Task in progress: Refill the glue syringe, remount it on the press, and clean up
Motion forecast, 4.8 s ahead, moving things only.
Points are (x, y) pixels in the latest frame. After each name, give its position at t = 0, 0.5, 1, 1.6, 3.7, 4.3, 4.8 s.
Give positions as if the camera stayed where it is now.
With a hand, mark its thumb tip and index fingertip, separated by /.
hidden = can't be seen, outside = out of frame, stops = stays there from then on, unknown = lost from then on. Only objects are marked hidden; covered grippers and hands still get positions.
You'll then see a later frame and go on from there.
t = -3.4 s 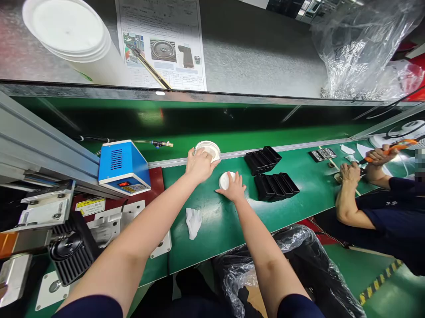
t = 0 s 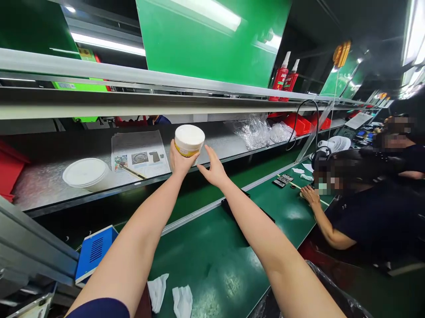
left hand: (197, 153)/(172, 139) (191, 138)/(178, 144) (218, 243)/(219, 225) outside unknown
right hand: (200, 167)/(206, 146) (233, 209)/(232, 197) unknown

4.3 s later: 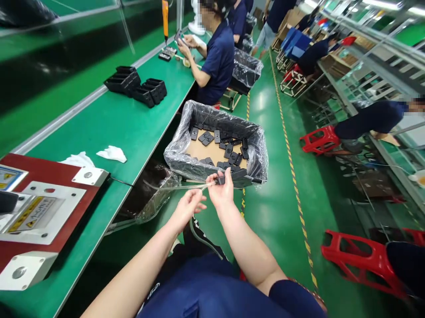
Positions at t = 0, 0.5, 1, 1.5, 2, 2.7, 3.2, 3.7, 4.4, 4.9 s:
clear flexible air tube: (179, 187) (165, 177) (124, 168) (173, 156) (117, 145) (102, 133) (139, 117) (69, 30) (139, 128) (139, 139)
small black oblong plastic part: (220, 179) (225, 160) (174, 228) (177, 202) hidden hidden hidden (79, 94) (77, 112) (77, 112)
left hand: (204, 196)/(204, 197) (146, 213)/(147, 204) (178, 185)/(181, 184) (120, 179)/(130, 164) outside outside outside outside outside outside
right hand: (229, 166)/(221, 173) (223, 153)/(216, 160) (163, 151)/(154, 158) (126, 112)/(138, 129) (55, 86)/(70, 98) (32, 94)/(48, 108) (16, 107)/(30, 113) outside outside outside

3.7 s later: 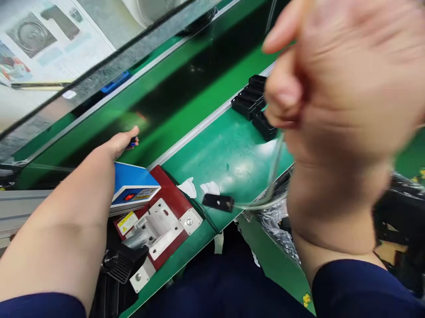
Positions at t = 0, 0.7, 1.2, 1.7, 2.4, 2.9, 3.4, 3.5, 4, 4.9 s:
clear flexible air tube: (271, 190) (247, 184) (240, 193) (236, 199) (233, 206) (234, 209) (233, 209) (233, 208) (238, 210) (215, 188)
small black oblong plastic part: (218, 202) (202, 157) (202, 157) (202, 157) (202, 157) (202, 157) (202, 157) (202, 157) (202, 157) (206, 146)
left hand: (138, 126)/(138, 139) (137, 121)/(135, 135) (142, 124)/(140, 138) (141, 128)/(144, 142) (136, 127)/(141, 141) (134, 130)/(140, 141) (135, 128)/(141, 140) (133, 127)/(140, 139) (132, 128)/(138, 140) (211, 152)/(210, 152)

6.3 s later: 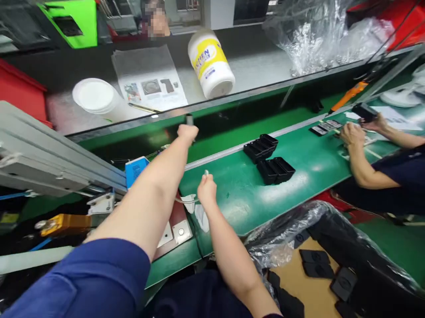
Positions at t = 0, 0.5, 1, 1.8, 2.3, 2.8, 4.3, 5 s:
clear flexible air tube: (196, 200) (202, 203) (209, 206) (215, 202) (219, 185) (217, 197) stops
small black oblong plastic part: (209, 157) (212, 168) (204, 181) stops

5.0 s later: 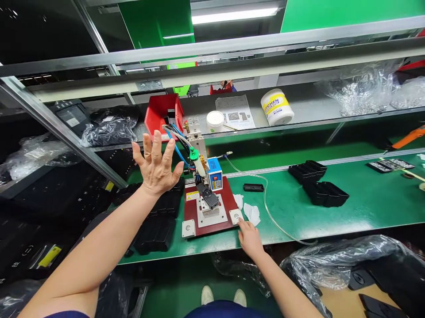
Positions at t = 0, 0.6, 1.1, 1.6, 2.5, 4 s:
left hand: (184, 165)/(173, 141) (169, 155)/(157, 140) (150, 129)/(148, 122) (153, 122)/(157, 112) (151, 123)/(163, 130) (150, 145)/(160, 130)
right hand: (242, 232)/(237, 224) (242, 231)/(237, 224) (243, 231)/(237, 223) (243, 230)/(237, 223) (242, 230)/(237, 223) (254, 235)/(254, 230)

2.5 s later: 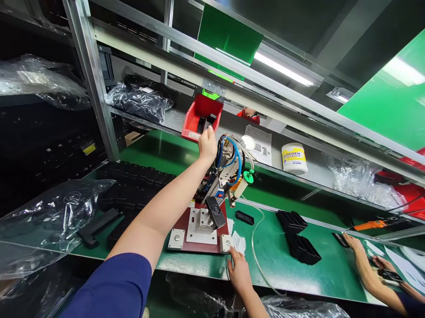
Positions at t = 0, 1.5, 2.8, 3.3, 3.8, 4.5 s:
left hand: (211, 125)/(215, 136) (205, 147)/(218, 136) (227, 158)/(224, 134) (208, 141)/(213, 136) (203, 139)/(212, 137) (204, 165)/(206, 162)
right hand: (232, 261)/(227, 251) (244, 271)/(242, 264) (241, 266)/(238, 260) (241, 263)/(239, 258) (245, 271)/(243, 265) (245, 275)/(243, 269)

